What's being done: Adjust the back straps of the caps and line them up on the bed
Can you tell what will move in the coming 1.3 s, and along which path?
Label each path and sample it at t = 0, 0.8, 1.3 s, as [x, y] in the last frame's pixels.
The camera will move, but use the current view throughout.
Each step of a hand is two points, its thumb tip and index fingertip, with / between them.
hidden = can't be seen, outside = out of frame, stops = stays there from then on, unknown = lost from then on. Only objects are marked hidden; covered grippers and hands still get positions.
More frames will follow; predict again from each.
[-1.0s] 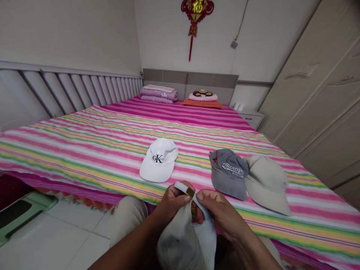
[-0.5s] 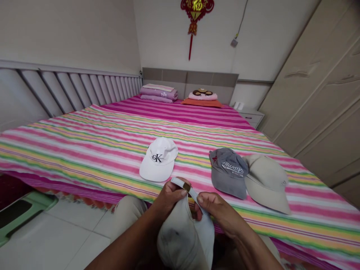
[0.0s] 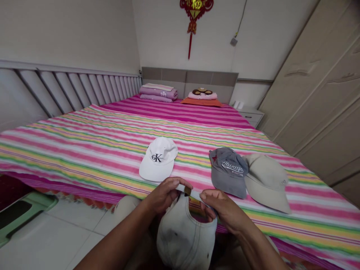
left hand: [180, 180]/[190, 186] [187, 196]/[191, 186] [186, 191]/[184, 195]

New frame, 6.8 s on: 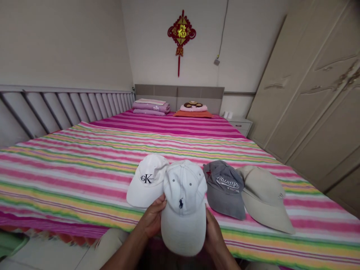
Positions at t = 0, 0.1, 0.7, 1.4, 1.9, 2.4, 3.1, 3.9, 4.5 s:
light blue polo cap: [184, 204] [186, 193] [189, 180] [190, 181] [191, 183] [190, 183] [190, 172] [189, 180] [185, 174]
left hand: [169, 203]/[174, 191] [173, 193]/[176, 182] [178, 183]/[176, 178] [177, 185]/[177, 181] [186, 206]/[180, 188] [184, 206]/[178, 187] [182, 182]/[182, 174] unknown
right hand: [204, 201]/[194, 200] [207, 197]/[199, 194] [199, 195]/[200, 189] [200, 195]/[201, 190] [192, 213]/[197, 199] [193, 214]/[195, 198] [205, 196]/[197, 182] [204, 203]/[196, 190] [188, 227]/[182, 220]

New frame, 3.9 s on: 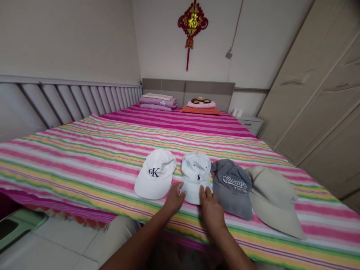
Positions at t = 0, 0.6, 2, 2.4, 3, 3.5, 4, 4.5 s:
white CK cap: [155, 173] [155, 172] [186, 199] [188, 229] [191, 234] [193, 226] [189, 252] [184, 268]
right hand: [209, 200]/[202, 186] [193, 221]/[186, 215] [207, 219]/[189, 197] [211, 211]/[200, 199] [228, 223]/[216, 220] [231, 222]/[219, 209] [225, 232]/[218, 231] [219, 211]/[210, 211]

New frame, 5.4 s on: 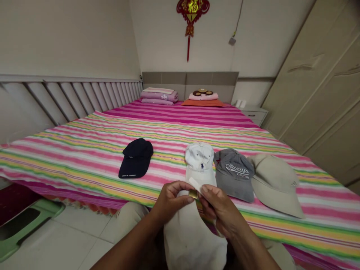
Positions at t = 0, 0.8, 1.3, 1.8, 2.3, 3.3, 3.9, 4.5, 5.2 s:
white CK cap: [192, 238] [192, 239] [192, 240] [192, 240] [192, 241] [191, 241] [191, 242] [190, 244] [186, 221]
left hand: [194, 199]/[192, 190] [186, 192]/[187, 187] [188, 195]/[187, 187] [192, 199]/[192, 190] [192, 199]/[191, 191] [187, 202]/[189, 193] [173, 187]/[190, 189] [188, 205]/[186, 206] [158, 182]/[167, 183]
right hand: [200, 186]/[203, 198] [201, 187]/[208, 203] [198, 193]/[203, 205] [197, 192]/[201, 203] [197, 194]/[199, 205] [197, 199]/[200, 207] [195, 199]/[200, 207] [193, 204]/[199, 211] [210, 190]/[202, 186]

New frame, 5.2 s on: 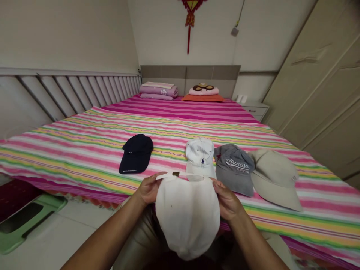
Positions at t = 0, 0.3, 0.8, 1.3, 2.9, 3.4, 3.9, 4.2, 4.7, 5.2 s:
white CK cap: [187, 215] [183, 208] [178, 205] [186, 202] [169, 156] stops
dark navy cap: [137, 154] [137, 154] [137, 154] [137, 154] [137, 154] [137, 154] [137, 154] [136, 153] [136, 159] [190, 201]
left hand: [159, 177]/[167, 178] [160, 191]/[162, 185] [160, 187]/[163, 177] [162, 188]/[166, 186] [158, 153]/[159, 152] [157, 155]/[157, 154] [135, 175]/[134, 174] [127, 169]/[127, 166] [142, 195]/[140, 178] [166, 218]/[167, 211]
right hand: [211, 185]/[203, 181] [204, 177]/[200, 176] [206, 181]/[192, 187] [211, 172]/[196, 174] [209, 194]/[204, 194] [209, 194]/[204, 194] [208, 195]/[204, 195] [208, 196]/[204, 196] [199, 196]/[194, 197] [212, 198]/[208, 188]

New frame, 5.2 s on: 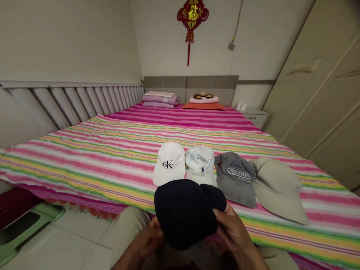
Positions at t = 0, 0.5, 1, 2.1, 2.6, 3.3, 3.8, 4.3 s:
dark navy cap: [188, 212] [200, 222] [198, 240] [200, 243] stops
left hand: [165, 230]/[166, 222] [175, 208]/[183, 194] [171, 190]/[184, 199] [189, 198]/[188, 197] [204, 218]/[203, 210] [201, 208]/[200, 198] [197, 203]/[196, 197] [190, 198]/[191, 192]
right hand: [211, 209]/[207, 198] [222, 233]/[221, 220] [225, 220]/[219, 214] [227, 202]/[219, 205] [204, 200]/[207, 208] [204, 200]/[202, 206] [207, 196]/[202, 206] [208, 200]/[209, 210]

